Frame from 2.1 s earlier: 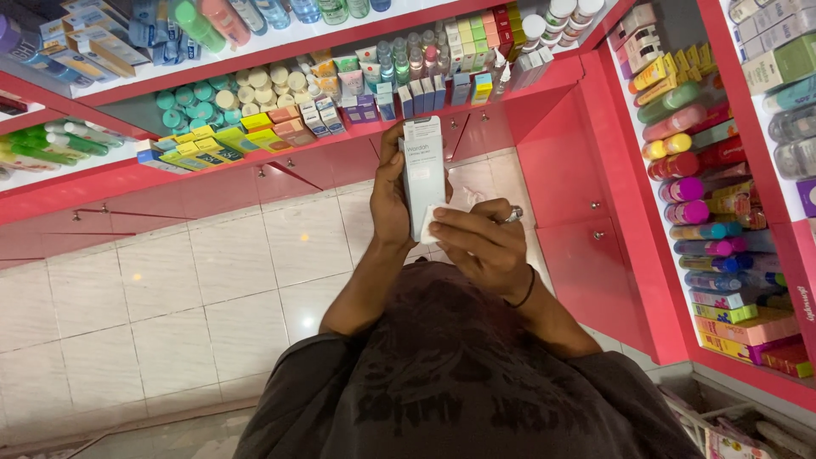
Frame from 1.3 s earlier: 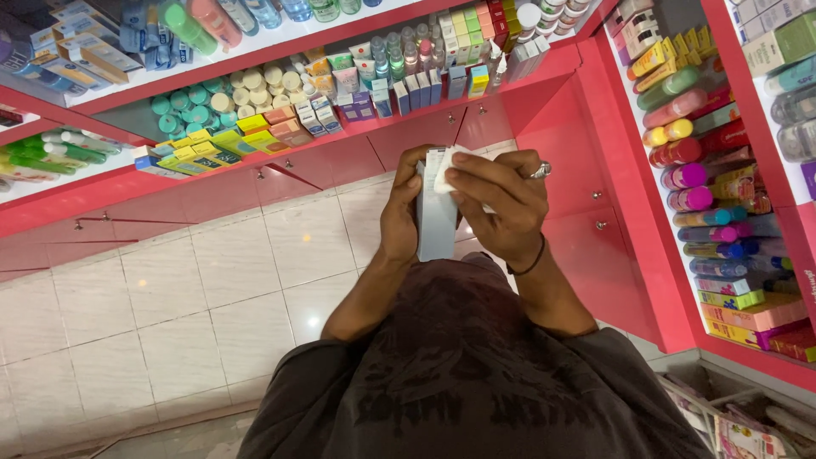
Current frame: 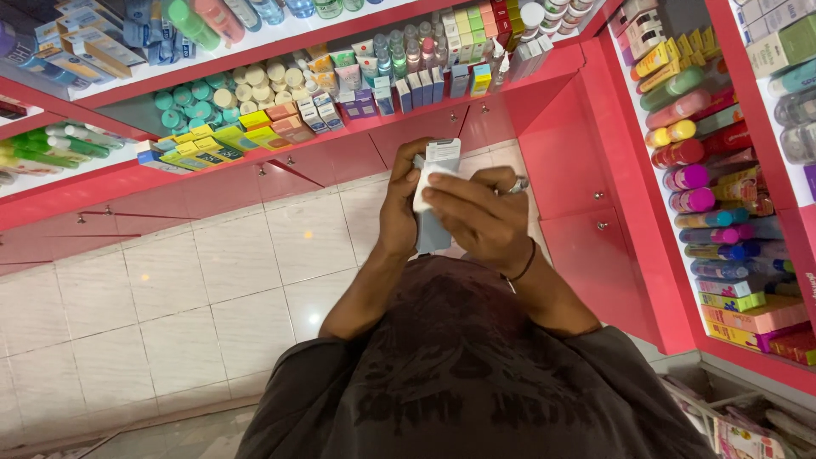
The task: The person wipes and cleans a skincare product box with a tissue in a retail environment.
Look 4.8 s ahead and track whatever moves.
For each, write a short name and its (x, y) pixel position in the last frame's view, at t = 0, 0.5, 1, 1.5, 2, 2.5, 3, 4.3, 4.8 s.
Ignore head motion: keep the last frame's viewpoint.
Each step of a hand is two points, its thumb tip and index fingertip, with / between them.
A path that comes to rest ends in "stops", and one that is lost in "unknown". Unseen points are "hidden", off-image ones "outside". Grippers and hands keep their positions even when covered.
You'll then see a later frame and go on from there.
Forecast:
grey-blue skincare box: (436, 194) (409, 179) (427, 185) (433, 208) (430, 204) (441, 160) (483, 129) (577, 129) (583, 92)
white folded tissue: (430, 187) (416, 228) (424, 204) (426, 176) (430, 173) (460, 209) (528, 173) (617, 98) (613, 129)
left hand: (417, 174)/(436, 145) (378, 156)/(388, 121) (398, 166)/(413, 131) (411, 182)/(432, 152) (403, 178)/(421, 148) (406, 142)/(426, 113) (465, 94)/(471, 68) (568, 94)/(576, 71) (567, 64)/(570, 38)
right hand: (436, 201)/(423, 193) (425, 238)/(410, 234) (432, 214)/(420, 208) (435, 187)/(424, 176) (434, 191)/(423, 182) (462, 222)/(452, 215) (526, 193)/(519, 183) (619, 112)/(612, 107) (618, 144)/(607, 140)

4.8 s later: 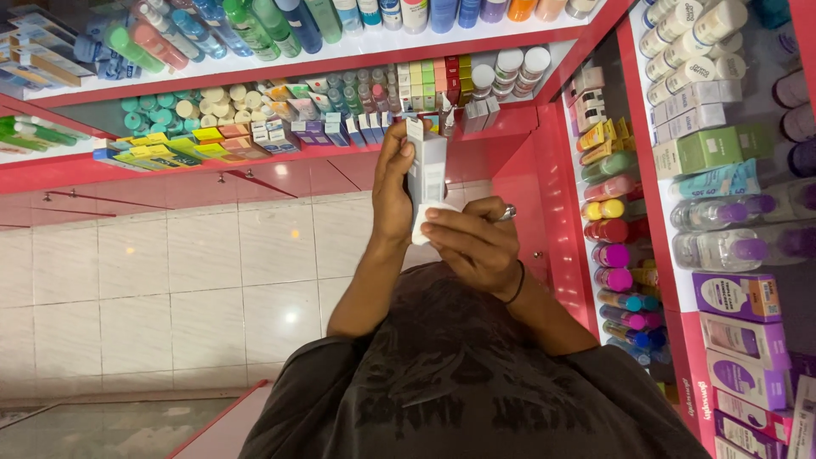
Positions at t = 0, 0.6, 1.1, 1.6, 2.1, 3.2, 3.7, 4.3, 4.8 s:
grey-blue skincare box: (427, 176) (440, 184) (463, 218) (449, 204) (454, 213) (431, 191) (451, 211) (455, 223) (450, 218)
white folded tissue: (430, 221) (456, 216) (475, 190) (454, 213) (458, 220) (461, 241) (457, 197) (456, 194) (474, 187)
left hand: (405, 150)/(421, 124) (421, 152)/(434, 127) (453, 182)/(468, 157) (429, 174)/(445, 150) (435, 178)/(452, 153) (409, 176)/(415, 127) (422, 187)/(430, 151) (434, 196)/(447, 182) (423, 198)/(438, 185)
right hand: (433, 236)/(422, 231) (459, 233)/(448, 229) (479, 208)/(467, 198) (458, 228)/(446, 221) (466, 235)/(453, 230) (463, 257)/(452, 248) (462, 213)/(451, 206) (458, 210)/(449, 204) (473, 206)/(464, 195)

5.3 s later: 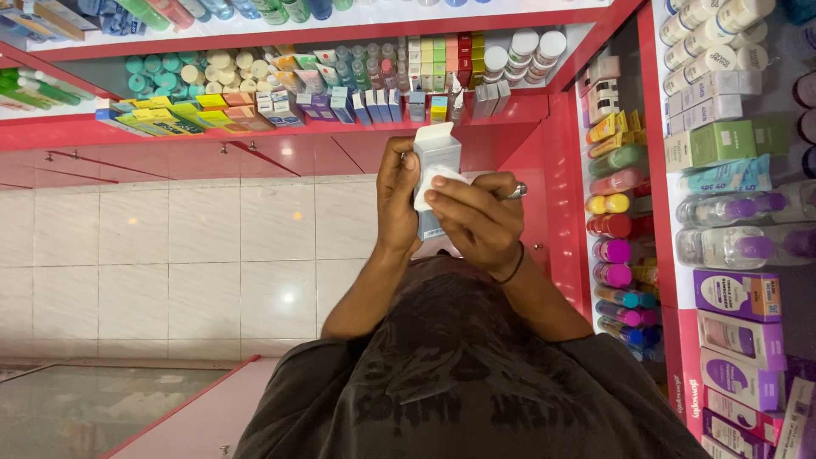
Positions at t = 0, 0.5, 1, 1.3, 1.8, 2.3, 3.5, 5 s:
grey-blue skincare box: (435, 182) (436, 189) (414, 167) (409, 166) (419, 168) (446, 195) (408, 164) (311, 184)
white folded tissue: (433, 186) (430, 184) (431, 212) (434, 211) (435, 221) (460, 173) (415, 210) (289, 158)
left hand: (410, 160)/(426, 149) (408, 162)/(423, 155) (385, 142)/(402, 132) (378, 142)/(396, 130) (388, 143)/(406, 132) (417, 165)/(435, 158) (376, 143)/(393, 136) (278, 155)/(296, 149)
right hand: (438, 200)/(425, 196) (432, 200)/(420, 196) (436, 231)/(422, 225) (435, 231)/(423, 223) (441, 233)/(428, 229) (463, 190)/(453, 181) (423, 222)/(410, 221) (296, 176)/(281, 172)

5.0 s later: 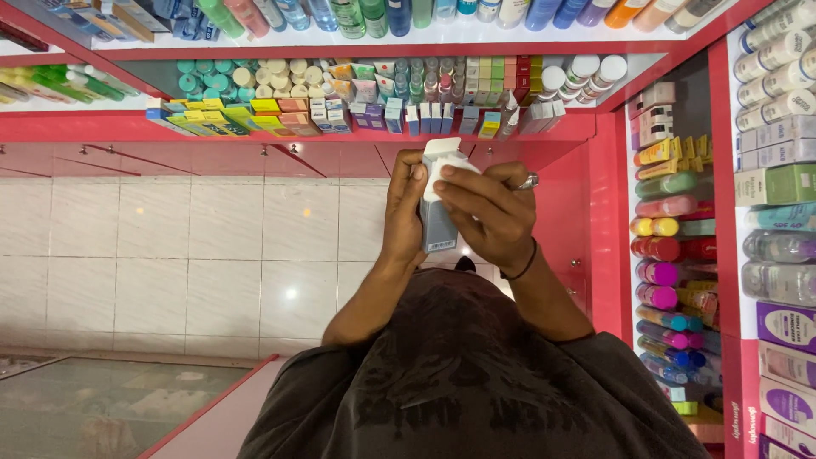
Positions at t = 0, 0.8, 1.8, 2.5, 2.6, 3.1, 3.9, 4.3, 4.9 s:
grey-blue skincare box: (440, 200) (407, 188) (378, 178) (409, 196) (414, 210) (412, 221) (410, 208) (401, 190) (391, 193)
white folded tissue: (444, 176) (418, 202) (395, 244) (402, 229) (406, 213) (421, 191) (409, 195) (393, 223) (395, 241)
left hand: (413, 169)/(426, 163) (374, 163)/(393, 155) (347, 150)/(361, 128) (386, 174)/(408, 159) (394, 182)/(416, 168) (396, 188)/(416, 175) (390, 177)/(412, 165) (378, 166)/(399, 149) (369, 166)/(397, 142)
right hand: (448, 194)/(434, 189) (420, 216)/(409, 212) (399, 253)/(388, 250) (406, 242)/(394, 237) (410, 226)/(397, 222) (419, 208)/(407, 202) (411, 218)/(400, 208) (402, 238)/(385, 232) (400, 255)/(388, 251)

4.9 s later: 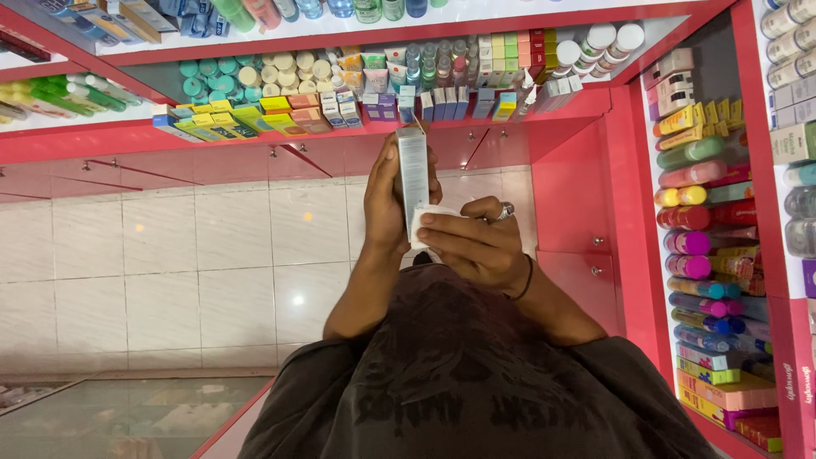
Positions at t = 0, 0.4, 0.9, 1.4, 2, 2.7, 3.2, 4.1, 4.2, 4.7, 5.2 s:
grey-blue skincare box: (414, 179) (440, 203) (439, 209) (431, 191) (426, 184) (412, 179) (438, 202) (439, 183) (440, 181) (437, 179) (441, 191)
white folded tissue: (427, 224) (445, 188) (445, 179) (431, 195) (438, 205) (419, 224) (441, 200) (470, 192) (470, 191) (458, 195) (477, 185)
left hand: (391, 152)/(417, 126) (417, 171)/(438, 153) (418, 175)/(439, 159) (406, 165)/(432, 149) (399, 154)/(416, 122) (386, 165)/(405, 119) (417, 184)/(434, 135) (457, 174)/(443, 164) (458, 175)/(445, 164) (452, 174)/(443, 161) (472, 186)/(456, 153)
right hand: (434, 239)/(422, 236) (452, 205)/(437, 197) (448, 200)/(434, 188) (437, 214)/(420, 207) (444, 219)/(430, 214) (425, 238)/(410, 231) (445, 220)/(434, 212) (463, 182)/(453, 175) (456, 189)/(449, 183) (453, 187)/(444, 180) (470, 181)/(462, 173)

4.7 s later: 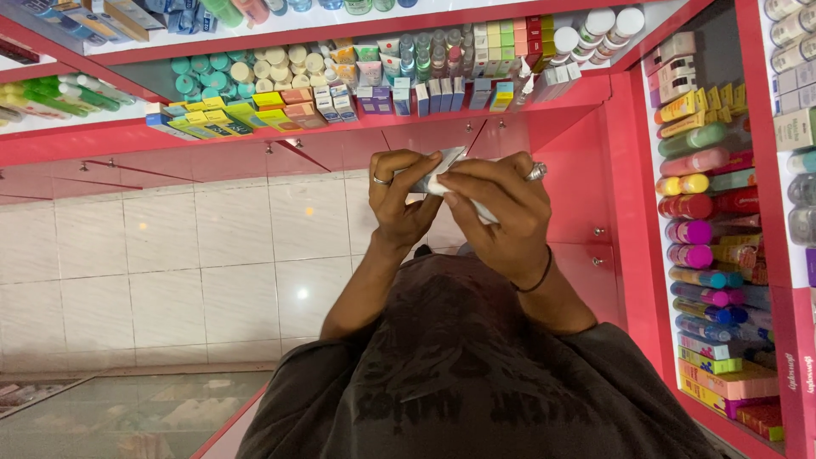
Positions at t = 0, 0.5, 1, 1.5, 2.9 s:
grey-blue skincare box: (435, 175) (439, 187) (450, 188) (446, 185) (406, 155)
white folded tissue: (455, 191) (475, 181) (483, 177) (483, 176) (497, 196)
left hand: (450, 169)/(440, 157) (470, 181)/(453, 149) (469, 184)/(458, 160) (470, 182)/(455, 156) (414, 146)/(395, 126)
right hand: (450, 183)/(441, 176) (467, 176)/(459, 168) (477, 169)/(469, 159) (479, 171)/(470, 163) (491, 190)/(483, 181)

